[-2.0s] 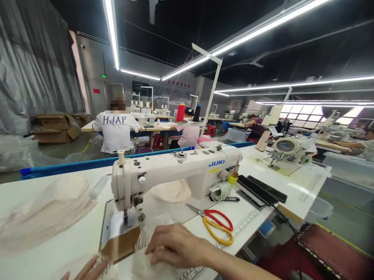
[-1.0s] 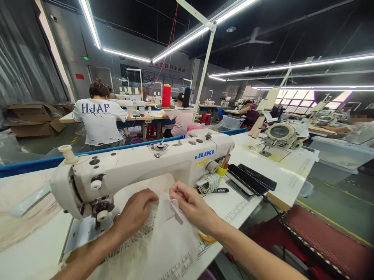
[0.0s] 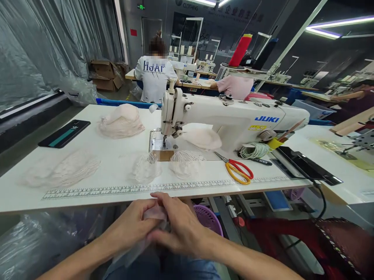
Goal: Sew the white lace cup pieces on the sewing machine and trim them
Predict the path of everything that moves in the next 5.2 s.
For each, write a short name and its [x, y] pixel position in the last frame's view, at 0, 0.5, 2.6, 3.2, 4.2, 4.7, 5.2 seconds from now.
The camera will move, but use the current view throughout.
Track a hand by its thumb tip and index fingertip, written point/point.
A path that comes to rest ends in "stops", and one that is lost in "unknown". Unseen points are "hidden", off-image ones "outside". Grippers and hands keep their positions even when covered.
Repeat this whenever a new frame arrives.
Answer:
sheer white mesh cup piece: hidden hidden [208, 139] [267, 172] [182, 246] [175, 239] [197, 212]
left hand: [164, 216]/[163, 219] [150, 237]/[151, 243] [203, 170]/[213, 164] [224, 153]/[231, 150] [175, 216]/[179, 213] [175, 229]/[177, 230] [190, 199]/[183, 206]
right hand: [154, 236]/[155, 197] [169, 207]/[170, 221] [217, 144]/[217, 146] [342, 155]/[299, 176] [183, 228]/[188, 225] [184, 218]/[186, 217] [211, 217]/[211, 217]

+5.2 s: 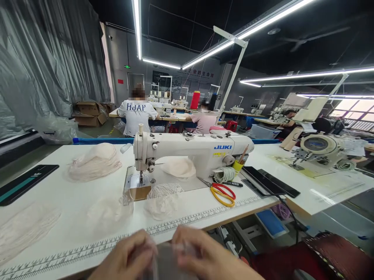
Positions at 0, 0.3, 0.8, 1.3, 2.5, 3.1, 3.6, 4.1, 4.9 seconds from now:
sheer white mesh cup piece: [165, 262] [160, 201] [142, 214] [121, 212] [135, 207] [137, 208] [135, 211] [138, 207] [138, 208]
white lace cup piece: [111, 212] [121, 208] [135, 201] [126, 201] [139, 201] stops
left hand: [156, 246]/[152, 257] [146, 185]/[148, 184] [123, 228]/[130, 221] [128, 183]/[132, 185] [144, 185]/[140, 193] [143, 187]/[141, 193] [143, 186]/[141, 193] stops
right hand: [177, 265]/[181, 265] [173, 188]/[173, 187] [168, 188]/[155, 187] [149, 197]/[142, 198] [153, 199]/[149, 203] [155, 195]/[153, 203] [154, 203]/[152, 206] [153, 201]/[152, 205] [154, 201]/[152, 203]

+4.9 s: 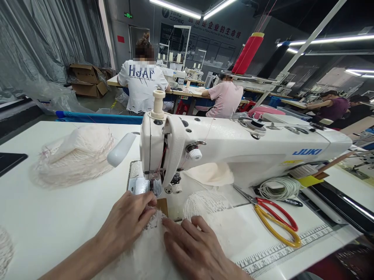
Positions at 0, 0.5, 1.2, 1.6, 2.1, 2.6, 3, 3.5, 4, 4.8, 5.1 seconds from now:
sheer white mesh cup piece: [146, 255] [147, 254] [140, 208] [143, 215] [146, 213] [144, 212] [140, 198] [149, 213] [149, 216] [150, 212] [150, 208]
white lace cup piece: [150, 232] [150, 232] [139, 202] [144, 193] [144, 193] [142, 188] [137, 183] [145, 206] [146, 212] [146, 201] [141, 190]
right hand: [175, 246]/[169, 241] [169, 240]/[163, 234] [146, 254]/[150, 206] [147, 247]/[150, 210] [147, 238]/[153, 206] [148, 234]/[153, 203] [149, 228]/[155, 198] [152, 224]/[157, 198] [155, 230]/[156, 212] [154, 234]/[157, 227] [153, 229]/[158, 220]

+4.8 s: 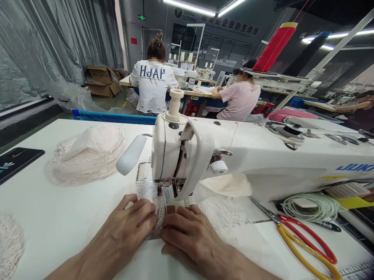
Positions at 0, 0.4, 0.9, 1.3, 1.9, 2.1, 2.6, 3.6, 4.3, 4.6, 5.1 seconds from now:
sheer white mesh cup piece: [158, 222] [158, 217] [157, 210] [155, 205] [162, 252] [160, 257] [163, 255] [159, 218] [162, 218] [160, 215] [160, 212]
white lace cup piece: [153, 208] [149, 196] [148, 188] [145, 185] [150, 230] [156, 234] [159, 239] [155, 217] [160, 214] [157, 207] [152, 197]
left hand: [155, 221]/[161, 223] [155, 214]/[162, 216] [156, 210]/[162, 214] [158, 211]/[154, 223] unknown
right hand: [161, 248]/[165, 239] [160, 243]/[165, 232] [163, 233]/[166, 219] [162, 237]/[166, 221] [170, 231]/[165, 214] [178, 225]/[170, 216] [185, 220]/[184, 226] [167, 219]/[172, 205] [172, 210]/[169, 212] [172, 217]/[168, 224] [172, 219]/[166, 223]

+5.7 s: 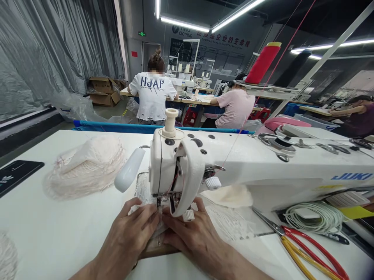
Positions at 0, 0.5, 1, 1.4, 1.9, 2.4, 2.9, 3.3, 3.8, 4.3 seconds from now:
sheer white mesh cup piece: [155, 214] [155, 208] [145, 194] [140, 187] outside hidden hidden outside outside [121, 259]
white lace cup piece: [146, 197] [146, 197] [143, 191] [139, 185] outside hidden hidden outside outside [126, 253]
left hand: [151, 215]/[164, 216] [148, 220]/[160, 220] [141, 216]/[157, 214] [148, 212]/[151, 206] outside unknown
right hand: [163, 234]/[166, 224] [166, 238]/[165, 223] [169, 228]/[170, 216] [169, 228]/[168, 216] outside unknown

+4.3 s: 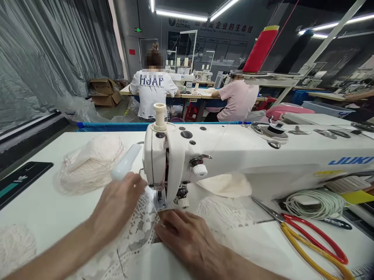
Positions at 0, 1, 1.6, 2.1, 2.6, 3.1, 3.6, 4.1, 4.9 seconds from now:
white lace cup piece: [130, 240] [109, 228] [119, 202] [123, 193] [126, 192] [121, 191] [145, 225] [174, 264] outside
sheer white mesh cup piece: hidden hidden hidden hidden hidden hidden [226, 184] [227, 225] outside
left hand: [143, 197]/[150, 198] [149, 216]/[157, 214] unknown
right hand: [166, 234]/[160, 235] [175, 228]/[161, 222] [171, 226]/[160, 219] [171, 229]/[161, 222] [171, 230]/[160, 223] [172, 226]/[160, 219] outside [280, 248]/[276, 258] outside/[158, 243]

